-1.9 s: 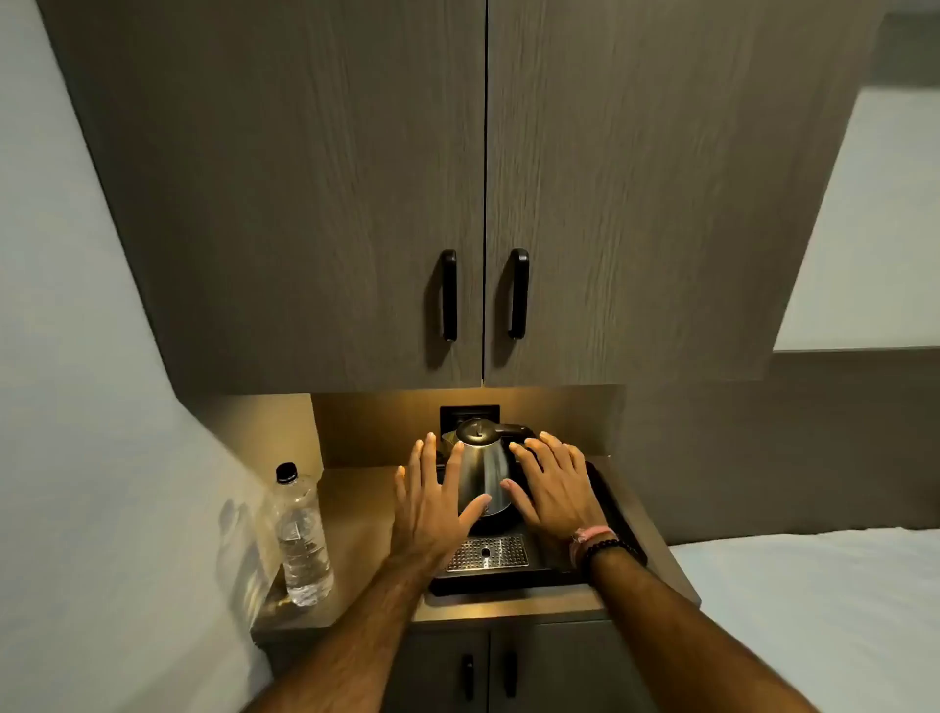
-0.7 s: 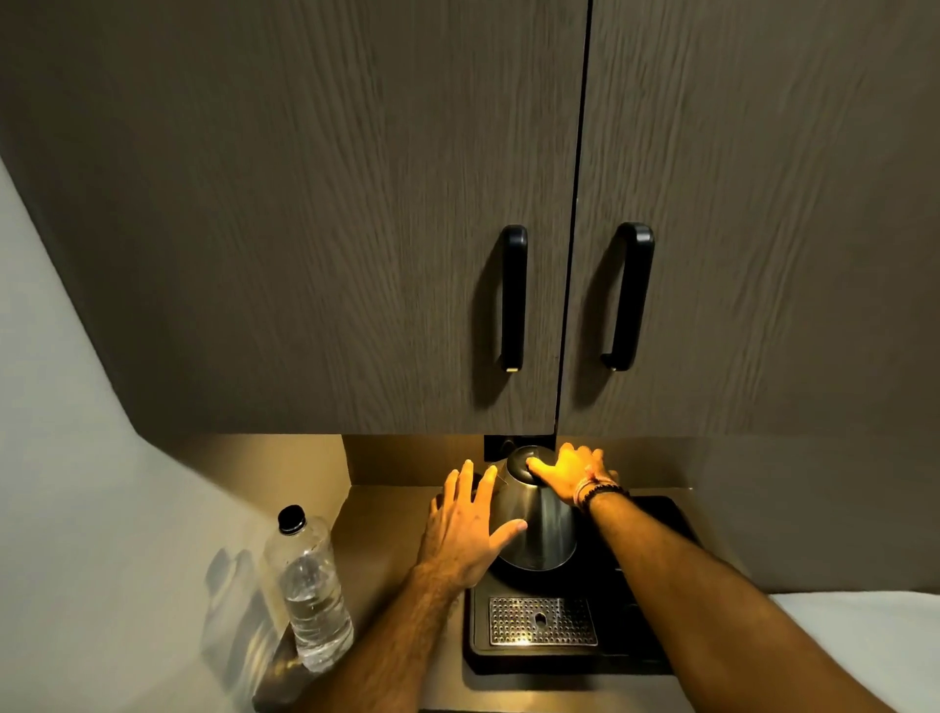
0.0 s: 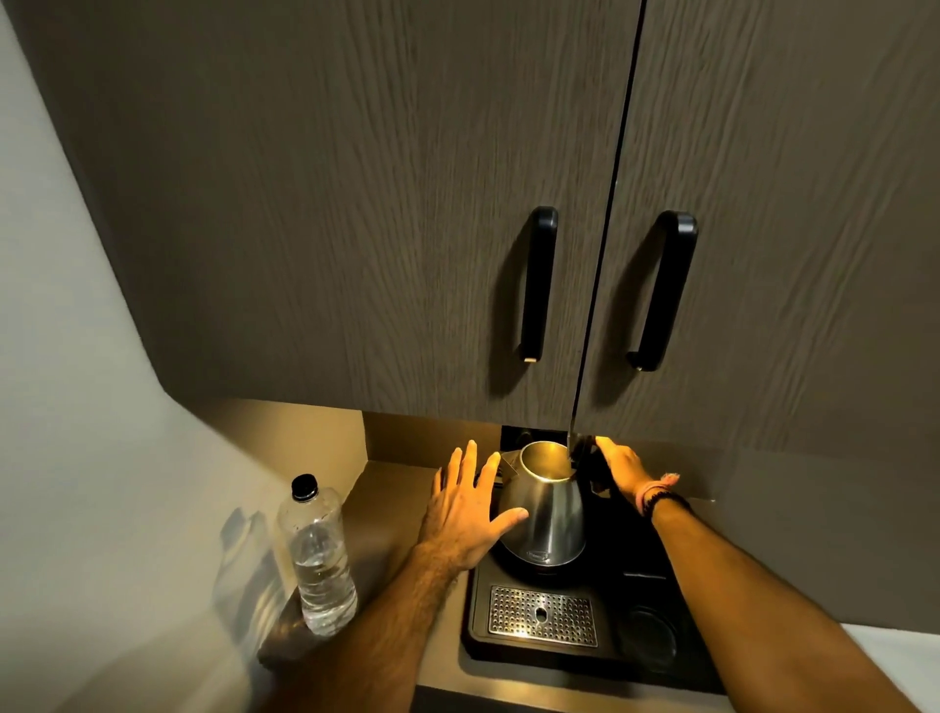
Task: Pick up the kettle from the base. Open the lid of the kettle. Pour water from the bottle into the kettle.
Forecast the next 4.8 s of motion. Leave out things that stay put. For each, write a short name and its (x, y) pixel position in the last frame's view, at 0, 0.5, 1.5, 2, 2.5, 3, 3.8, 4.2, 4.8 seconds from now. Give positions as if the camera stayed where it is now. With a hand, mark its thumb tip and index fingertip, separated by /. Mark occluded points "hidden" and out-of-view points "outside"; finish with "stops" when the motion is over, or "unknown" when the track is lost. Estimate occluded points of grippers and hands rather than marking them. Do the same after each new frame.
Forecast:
stainless steel electric kettle: (545, 506) (542, 501) (406, 537) (400, 540) (402, 539) (402, 538) (406, 539) stops
clear plastic water bottle: (319, 560) (319, 560) (319, 563) (324, 574) (313, 550) (313, 550) (329, 555) (317, 579) (315, 588)
black bottle cap: (304, 487) (304, 487) (303, 482) (310, 475) (399, 633) (392, 627) stops
left hand: (522, 506)/(491, 449) (486, 487)/(455, 438) (307, 485)/(305, 482) (327, 477)/(305, 458) (405, 631)/(396, 626) (377, 575)/(345, 592) (370, 538)/(338, 488) (358, 577)/(338, 520) (363, 573)/(338, 520)
right hand: (595, 438)/(583, 466) (588, 437)/(579, 453) (438, 457)/(452, 491) (439, 465)/(441, 500) (437, 459)/(440, 475) stops

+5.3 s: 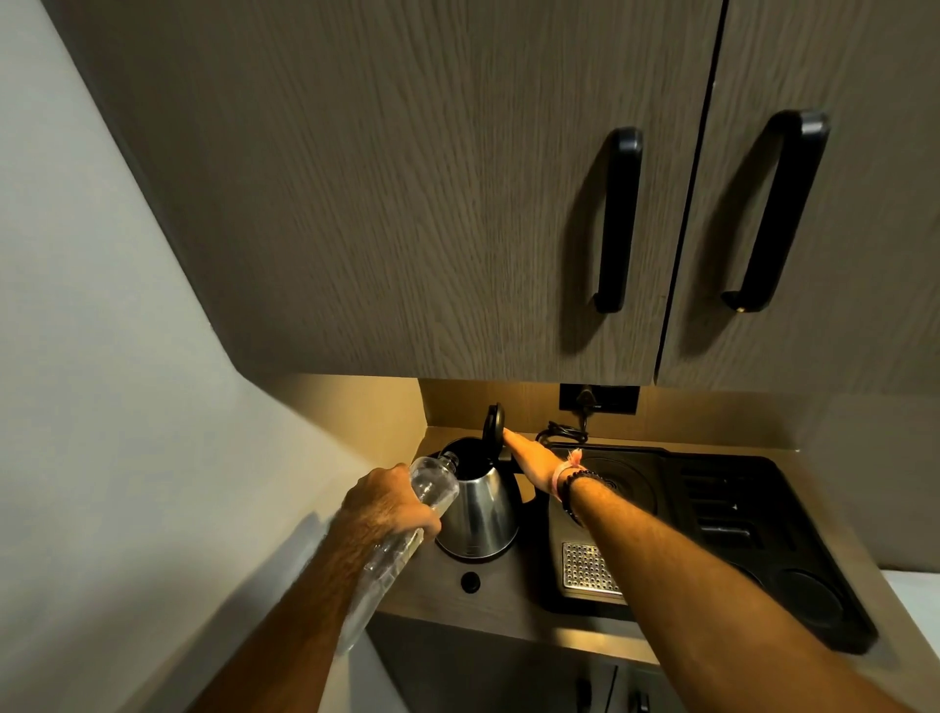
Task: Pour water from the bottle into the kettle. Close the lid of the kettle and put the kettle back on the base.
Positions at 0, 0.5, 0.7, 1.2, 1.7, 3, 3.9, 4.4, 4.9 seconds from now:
clear plastic water bottle: (394, 551) (397, 544) (395, 522) (397, 506) (399, 510) (405, 518) (397, 504) stops
black bottle cap: (470, 582) (470, 582) (470, 582) (470, 582) (470, 582) (380, 449) stops
left hand: (439, 535)/(408, 487) (440, 516)/(400, 475) (430, 503)/(378, 469) (430, 490)/(365, 469) (465, 569)/(457, 566) (392, 440)/(387, 442) (493, 465)/(462, 423) (510, 481)/(457, 436) (506, 461)/(454, 431)
right hand: (499, 428)/(496, 434) (498, 425)/(496, 437) (498, 425)/(496, 439) (496, 426)/(495, 435) (495, 427)/(497, 440) (513, 463)/(503, 425) (490, 441)/(493, 413) (512, 489)/(506, 432) (504, 476)/(512, 463)

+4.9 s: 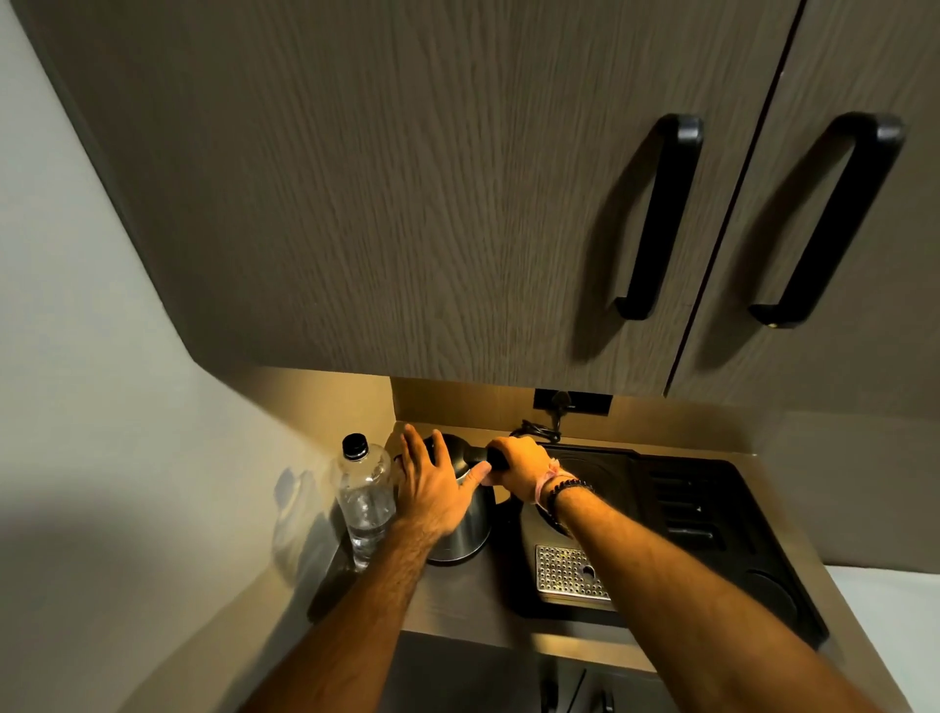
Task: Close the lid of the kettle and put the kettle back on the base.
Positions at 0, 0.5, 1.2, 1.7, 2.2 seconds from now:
stainless steel electric kettle: (464, 503) (479, 479) (583, 464) (594, 464) (596, 465)
left hand: (485, 462)/(430, 429) (472, 420)/(402, 405) (555, 417)/(537, 427) (559, 427)/(549, 427) (557, 422)/(527, 412)
right hand: (481, 477)/(489, 464) (505, 449)/(511, 439) (631, 443)/(628, 425) (645, 442)/(638, 421) (657, 450)/(673, 408)

